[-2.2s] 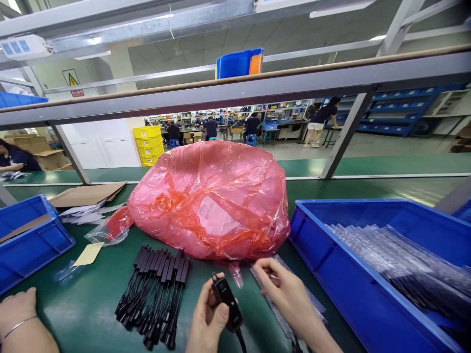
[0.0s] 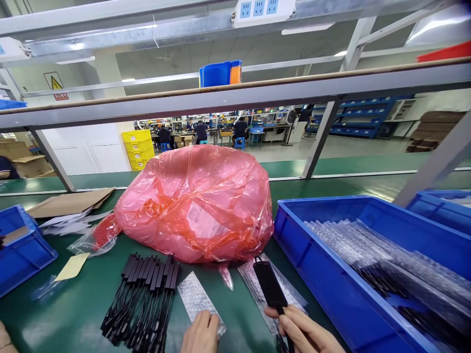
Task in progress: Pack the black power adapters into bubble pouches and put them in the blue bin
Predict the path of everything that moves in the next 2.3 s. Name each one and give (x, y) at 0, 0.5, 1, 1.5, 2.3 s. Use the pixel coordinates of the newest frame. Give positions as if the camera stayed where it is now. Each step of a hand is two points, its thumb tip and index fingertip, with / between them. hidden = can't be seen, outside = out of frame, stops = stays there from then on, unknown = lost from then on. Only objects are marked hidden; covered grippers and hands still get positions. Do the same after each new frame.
clear bubble pouch: (199, 302) (208, 290) (251, 291) hidden hidden
stack of bubble-wrapped adapters: (272, 292) (272, 292) (272, 292) (268, 286) (256, 279)
left hand: (203, 337)/(214, 331) (222, 301)/(225, 301) (271, 332)/(276, 329) (249, 286)/(251, 284) (230, 268)/(231, 267)

